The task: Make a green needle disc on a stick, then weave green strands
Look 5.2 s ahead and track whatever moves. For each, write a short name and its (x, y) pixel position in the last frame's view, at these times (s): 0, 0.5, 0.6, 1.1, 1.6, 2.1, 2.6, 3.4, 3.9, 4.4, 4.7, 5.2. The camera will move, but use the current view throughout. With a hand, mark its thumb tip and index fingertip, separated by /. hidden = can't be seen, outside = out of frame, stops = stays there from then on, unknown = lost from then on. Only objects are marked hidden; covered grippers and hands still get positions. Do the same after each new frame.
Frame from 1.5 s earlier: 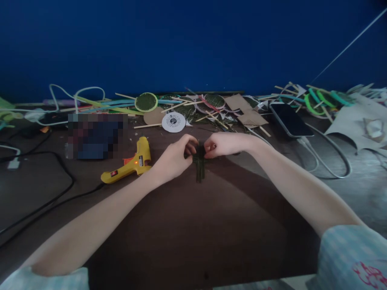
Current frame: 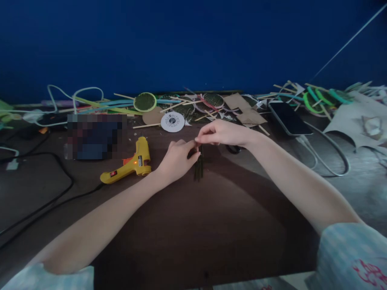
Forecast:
right hand: (198, 142)/(200, 147) (206, 140)/(199, 141) (206, 141)/(198, 142) (201, 146)/(199, 141) (203, 147)/(199, 142) (200, 149)/(199, 145) (200, 147)/(201, 149) (203, 159)/(203, 157) (196, 150)/(203, 149) (203, 154)/(214, 155) (205, 156)/(210, 156) (205, 156)/(210, 155)

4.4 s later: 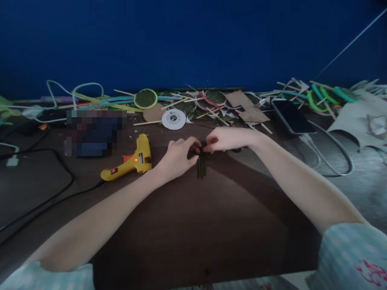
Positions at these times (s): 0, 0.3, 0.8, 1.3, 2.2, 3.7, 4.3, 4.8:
right hand: (204, 152)/(215, 153) (206, 154)/(211, 154) (206, 154)/(211, 153) (206, 154)/(211, 152) (209, 150)/(219, 152) (207, 145)/(204, 142) (210, 140)/(206, 138) (206, 145)/(204, 142)

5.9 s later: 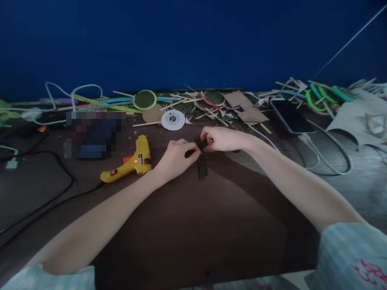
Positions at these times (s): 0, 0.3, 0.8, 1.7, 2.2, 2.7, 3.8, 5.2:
left hand: (198, 152)/(199, 156) (198, 152)/(199, 155) (198, 152)/(199, 156) (198, 153)/(200, 155) (198, 153)/(199, 155) (199, 152)/(198, 155) (197, 159)/(202, 145) (192, 155)/(192, 154)
right hand: (206, 152)/(203, 143) (205, 152)/(203, 143) (205, 151)/(203, 142) (207, 148)/(203, 144) (210, 153)/(208, 152) (209, 160)/(209, 158) (204, 152)/(207, 150) (203, 153)/(203, 153)

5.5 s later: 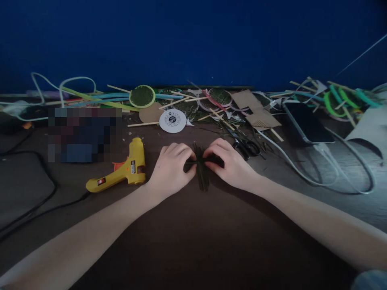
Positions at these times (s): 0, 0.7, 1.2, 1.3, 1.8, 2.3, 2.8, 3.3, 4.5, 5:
left hand: (193, 164)/(193, 163) (193, 164)/(194, 163) (192, 162)/(195, 162) (193, 162)/(195, 162) (186, 157)/(193, 158) (195, 166)/(194, 164) (195, 165)/(195, 163) (192, 163)/(193, 161) (193, 164)/(204, 163) (185, 158)/(200, 156)
right hand: (208, 161)/(205, 160) (210, 161)/(206, 161) (210, 161)/(207, 158) (210, 161)/(207, 158) (212, 161)/(209, 160) (209, 163)/(208, 163) (209, 164)/(207, 163) (212, 160)/(210, 161) (235, 136)/(238, 137) (242, 127)/(241, 125)

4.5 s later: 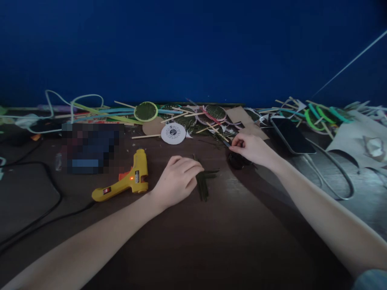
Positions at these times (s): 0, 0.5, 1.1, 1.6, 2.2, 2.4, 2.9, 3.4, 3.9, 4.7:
single thin green strand: hidden hidden hidden hidden (214, 127) (217, 119) (200, 144) (206, 138) (199, 154) (197, 146)
left hand: (194, 173)/(204, 173) (187, 168)/(200, 166) (186, 167)/(199, 165) (186, 167)/(198, 165) (179, 167)/(195, 161) (178, 165)/(193, 158) (182, 155)/(190, 154) (179, 148)/(188, 147) (187, 147)/(194, 152) (185, 149)/(187, 160)
right hand: (230, 148)/(234, 149) (236, 140)/(235, 139) (232, 135)/(233, 134) (241, 123)/(235, 119) (215, 128)/(216, 128) (216, 119)/(221, 115) (215, 138)/(214, 139) (225, 128)/(227, 126) (211, 154)/(211, 154) (211, 147)/(206, 150)

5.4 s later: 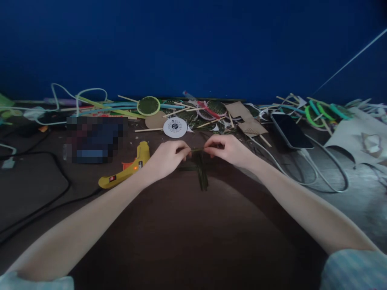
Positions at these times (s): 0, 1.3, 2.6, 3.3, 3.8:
single thin green strand: (197, 150) (205, 144) (194, 151) (205, 145) (201, 151)
left hand: (189, 149)/(189, 158) (200, 166)/(195, 145) (201, 167)/(197, 146) stops
right hand: (205, 149)/(206, 152) (213, 145)/(218, 150) (206, 152)/(201, 156) (213, 146)/(215, 148) (210, 150)/(210, 152)

